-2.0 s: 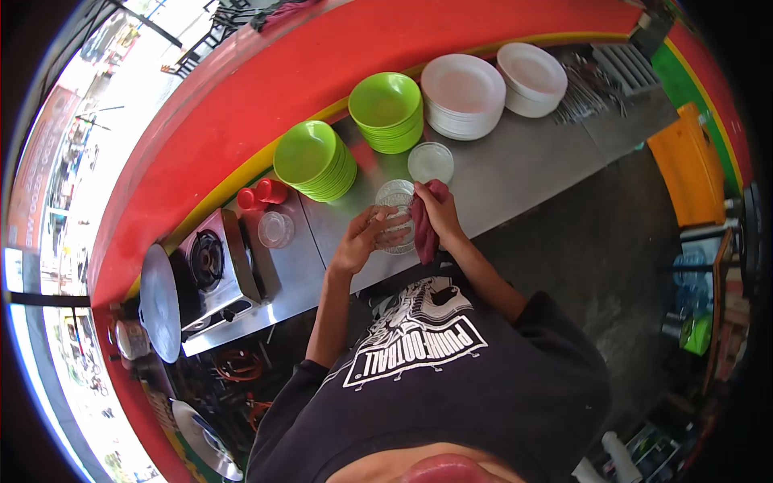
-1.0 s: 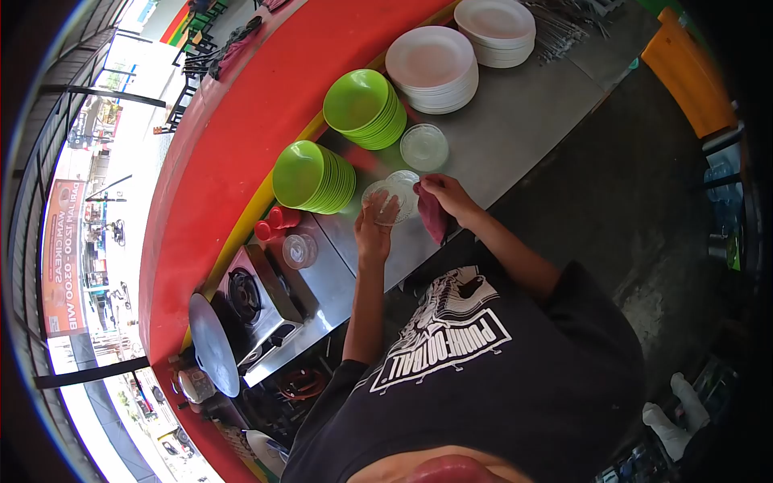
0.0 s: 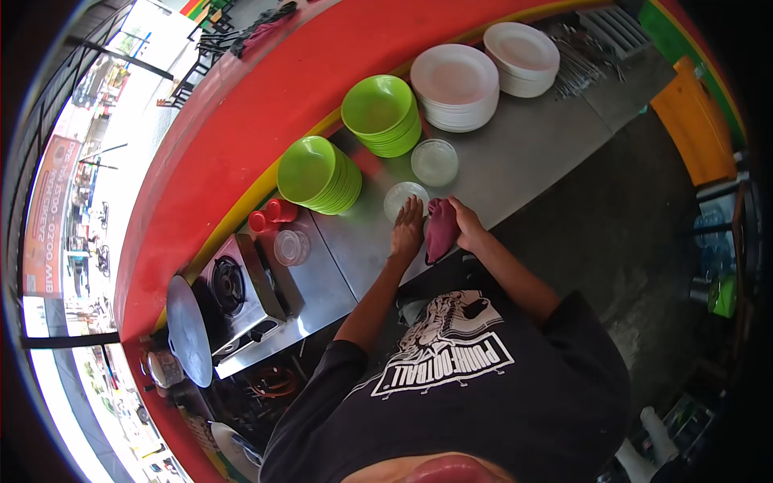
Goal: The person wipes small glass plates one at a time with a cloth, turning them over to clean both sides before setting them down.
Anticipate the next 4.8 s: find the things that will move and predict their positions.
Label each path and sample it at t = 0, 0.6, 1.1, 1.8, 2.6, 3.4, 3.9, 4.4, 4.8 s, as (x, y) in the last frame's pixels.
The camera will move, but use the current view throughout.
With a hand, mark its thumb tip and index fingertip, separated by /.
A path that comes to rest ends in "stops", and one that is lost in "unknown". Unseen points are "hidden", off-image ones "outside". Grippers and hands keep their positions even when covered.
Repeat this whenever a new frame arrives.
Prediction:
maroon cloth: (441, 229) (358, 261) (311, 268) (310, 270) (313, 272) (323, 284) (325, 278) (254, 265) (248, 257)
small glass plate: (291, 246) (291, 246) (291, 246) (295, 250) (300, 252) (313, 253) (293, 259) (277, 258) (272, 255)
left hand: (424, 219)/(420, 200) (295, 263)/(292, 259) (283, 258)/(270, 257) (279, 265)/(272, 258) (287, 268)/(277, 260) (281, 270)/(276, 253) (262, 256)/(285, 235) (252, 256)/(267, 237) (248, 265)/(269, 245)
right hand: (450, 195)/(437, 201) (360, 225)/(346, 238) (292, 246)/(300, 239) (295, 255)/(300, 240) (304, 253)/(312, 251) (314, 256)/(315, 254) (323, 246)/(324, 245) (251, 281)/(248, 259) (248, 265)/(241, 249)

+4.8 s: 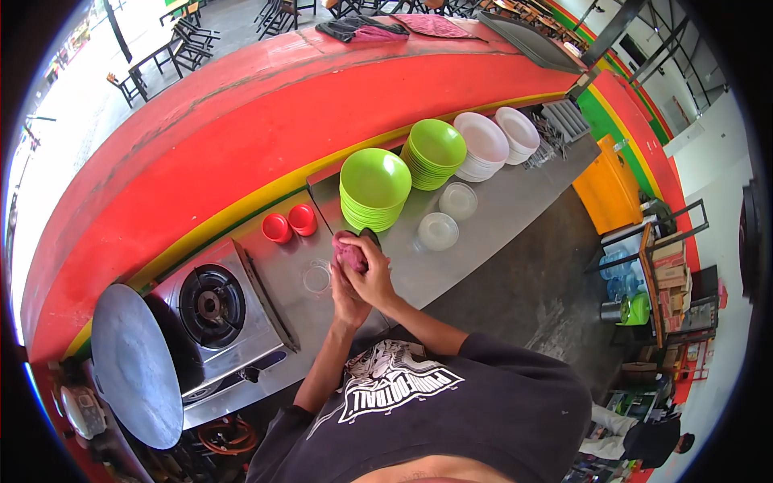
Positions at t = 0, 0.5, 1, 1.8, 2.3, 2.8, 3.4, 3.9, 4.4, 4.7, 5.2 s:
maroon cloth: (350, 251) (360, 275) (405, 299) (395, 315) (389, 255) (328, 285) (334, 279) (319, 271) (333, 266) (326, 283) (333, 285)
small glass plate: (345, 258) (356, 274) (377, 272) (373, 278) (343, 288) (319, 290) (308, 305) (308, 308) (320, 313) (335, 321) (307, 290)
left hand: (327, 264)/(356, 244) (336, 267)/(355, 246) (356, 263)/(372, 247) (317, 276)/(361, 253) (309, 276)/(333, 267) (301, 273)/(320, 260) (286, 295)/(303, 272) (281, 288)/(304, 274) (296, 295)/(315, 280) (318, 300)/(333, 289) (285, 288)/(303, 271)
right hand: (344, 262)/(344, 240) (349, 278)/(352, 262) (412, 275)/(406, 279) (381, 289)/(377, 292) (417, 230)/(393, 229) (325, 309)/(311, 279) (326, 255)/(317, 254) (307, 270)/(302, 258) (315, 259)/(311, 256) (312, 284)/(309, 275) (324, 301)/(321, 275)

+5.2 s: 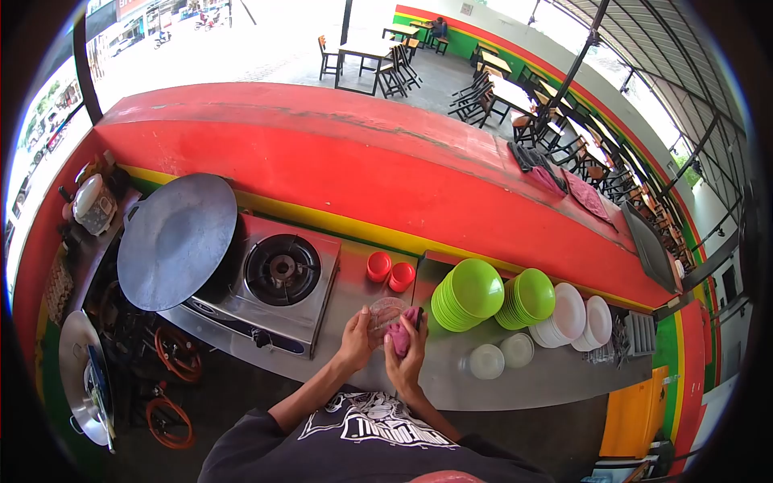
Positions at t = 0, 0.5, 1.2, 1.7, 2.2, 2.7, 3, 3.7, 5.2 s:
maroon cloth: (403, 332) (392, 321) (438, 378) (481, 402) (503, 391) (504, 377) (500, 376) (506, 367) (400, 336)
small glass plate: (386, 319) (381, 332) (423, 356) (471, 377) (491, 366) (488, 361) stops
left hand: (366, 306)/(387, 307) (374, 317)/(387, 320) (412, 339)/(413, 349) (472, 364)/(470, 366) (493, 360)/(490, 353) (487, 356)/(481, 351) (489, 355)/(477, 357) (431, 349)/(429, 351) (373, 320)/(363, 324)
right hand: (387, 337)/(403, 318) (385, 329)/(392, 305) (446, 354)/(423, 370) (485, 390)/(478, 387) (506, 380)/(502, 380) (505, 369)/(500, 373) (501, 366)/(496, 371) (507, 355)/(500, 358) (391, 337)/(401, 322)

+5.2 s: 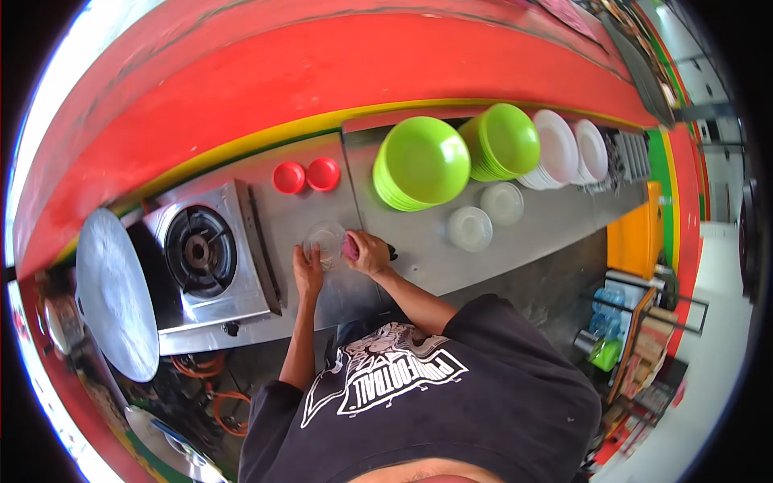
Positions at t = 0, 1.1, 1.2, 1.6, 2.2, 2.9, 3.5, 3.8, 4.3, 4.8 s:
maroon cloth: (354, 248) (516, 260) (521, 256) (513, 249) (479, 313) (429, 381) (460, 361) (475, 362) (457, 368) (466, 363)
small glass plate: (325, 245) (487, 273) (500, 276) (492, 276) (455, 334) (416, 349) (448, 338) (453, 333) (443, 336) (441, 346)
left hand: (315, 245)/(308, 254) (497, 259)/(502, 252) (514, 270)/(510, 252) (489, 278)/(494, 251) (448, 352)/(461, 309) (408, 374)/(423, 336) (439, 365)/(457, 320) (441, 359)/(470, 316) (433, 368)/(451, 319) (435, 372)/(452, 325)
right hand: (345, 253)/(348, 232) (509, 266)/(506, 257) (513, 262)/(509, 253) (507, 259)/(503, 244) (469, 322)/(473, 304) (423, 390)/(430, 376) (456, 365)/(463, 358) (463, 368)/(472, 360) (448, 371)/(456, 364) (457, 361)/(472, 355)

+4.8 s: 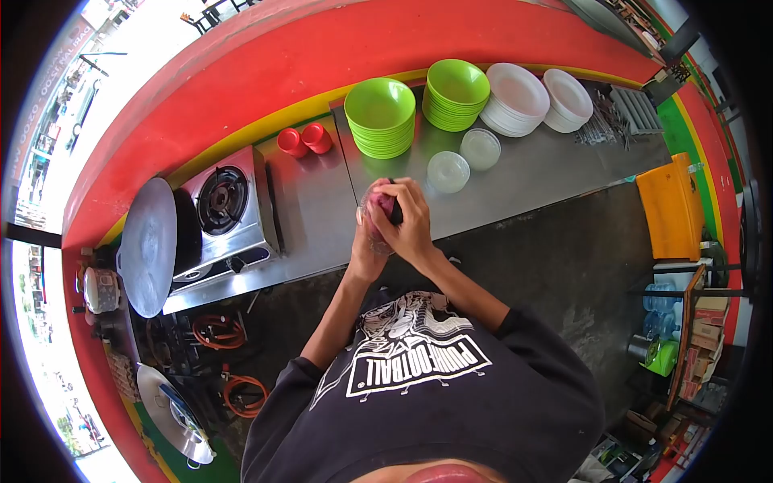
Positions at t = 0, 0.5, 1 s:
maroon cloth: (383, 208) (395, 199) (436, 208)
small glass plate: (377, 219) (393, 203) (421, 184)
left hand: (349, 212)/(375, 183) (368, 196)/(405, 174) (395, 175)/(416, 156)
right hand: (373, 205)/(382, 192) (381, 201)/(389, 187) (425, 219)/(431, 197)

